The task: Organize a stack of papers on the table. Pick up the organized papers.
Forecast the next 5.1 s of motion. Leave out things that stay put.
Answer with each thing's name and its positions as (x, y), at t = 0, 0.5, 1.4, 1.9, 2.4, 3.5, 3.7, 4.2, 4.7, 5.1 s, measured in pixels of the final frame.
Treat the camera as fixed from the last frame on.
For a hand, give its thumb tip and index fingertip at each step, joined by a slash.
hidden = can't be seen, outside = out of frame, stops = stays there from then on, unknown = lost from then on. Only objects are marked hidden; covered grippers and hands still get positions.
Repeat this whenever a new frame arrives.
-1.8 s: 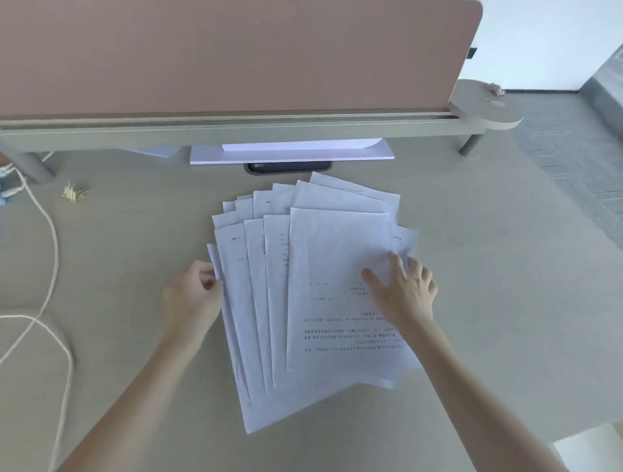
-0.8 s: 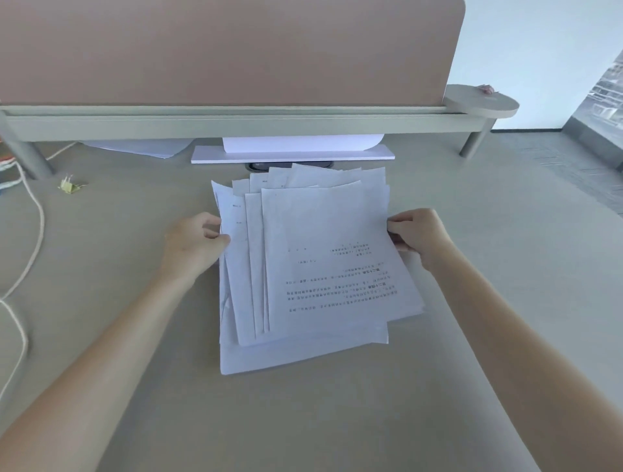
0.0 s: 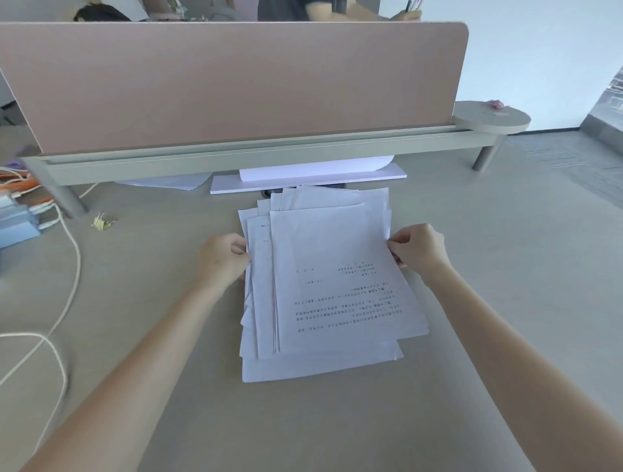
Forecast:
stack of white printed papers: (323, 278) (321, 277) (311, 293) (288, 231) (278, 178) (285, 222) (285, 225) (284, 241) (288, 241) (299, 229)
left hand: (243, 257)/(249, 246) (242, 263)/(252, 251) (272, 261)/(244, 253) (233, 228)/(231, 208) (201, 192)/(193, 173) (215, 172)/(201, 145) (215, 171)/(202, 147) (221, 183)/(218, 166) (230, 205)/(233, 194) (261, 235)/(251, 228)
right hand: (399, 248)/(395, 254) (386, 248)/(389, 253) (347, 262)/(341, 252) (347, 223)/(344, 200) (362, 175)/(361, 145) (357, 127)/(421, 23) (365, 129)/outside (367, 139)/(350, 88) (360, 146)/(412, 44) (348, 202)/(359, 163)

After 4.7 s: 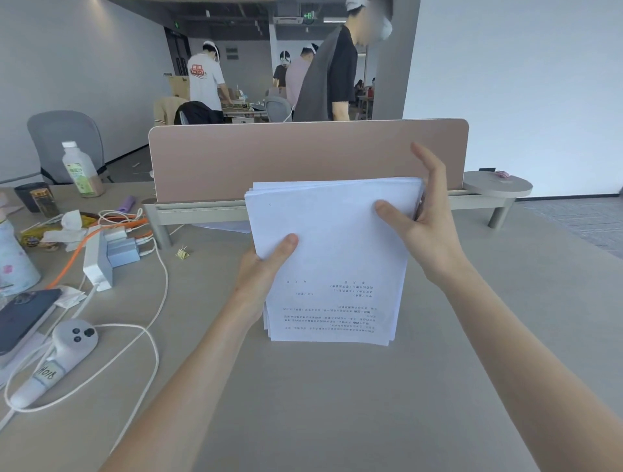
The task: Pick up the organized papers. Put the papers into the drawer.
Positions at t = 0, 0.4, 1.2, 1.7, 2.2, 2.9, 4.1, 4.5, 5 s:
stack of white printed papers: (331, 259) (337, 255) (333, 252) (333, 257) (330, 254) (363, 284) outside outside outside
left hand: (296, 235)/(296, 230) (310, 259)/(305, 253) (312, 274)/(305, 268) (310, 259)/(303, 251) (305, 266)/(304, 268) (348, 286)/(339, 290) outside outside outside
right hand: (379, 202)/(408, 149) (372, 238)/(379, 213) (373, 268)/(374, 247) (375, 244)/(383, 222) (373, 256)/(373, 246) (426, 294)/(424, 300) outside outside outside

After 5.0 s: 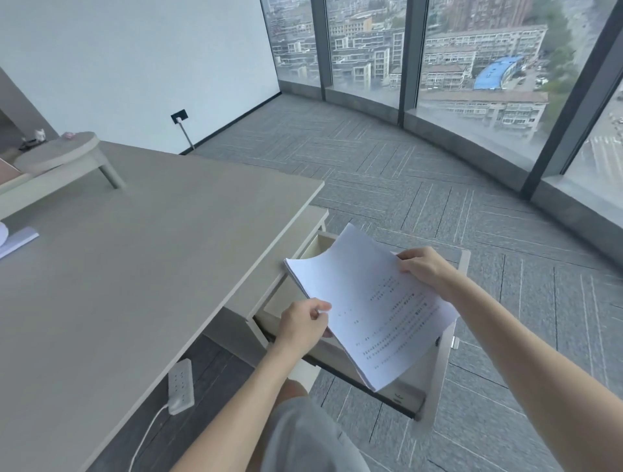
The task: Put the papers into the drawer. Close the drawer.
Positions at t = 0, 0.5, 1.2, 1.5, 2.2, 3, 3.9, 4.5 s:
stack of white printed papers: (370, 304) (369, 312) (360, 323) (360, 320) (316, 296) (316, 296) (316, 296) hidden
light grey wooden drawer: (365, 336) (365, 336) (365, 336) (365, 336) (365, 336) (328, 305) (308, 296) (301, 287)
left hand: (321, 314)/(331, 305) (344, 325)/(340, 339) (347, 338)/(340, 347) (339, 330)/(329, 336) (283, 256)/(276, 219) (282, 259)/(278, 216) (275, 259)/(278, 216) (271, 260)/(277, 216)
right hand: (406, 272)/(390, 271) (389, 269)/(372, 262) (386, 286)/(381, 280) (380, 282)/(378, 275) (475, 328)/(469, 302) (396, 325)/(409, 285) (329, 297)/(345, 265) (298, 284)/(316, 257)

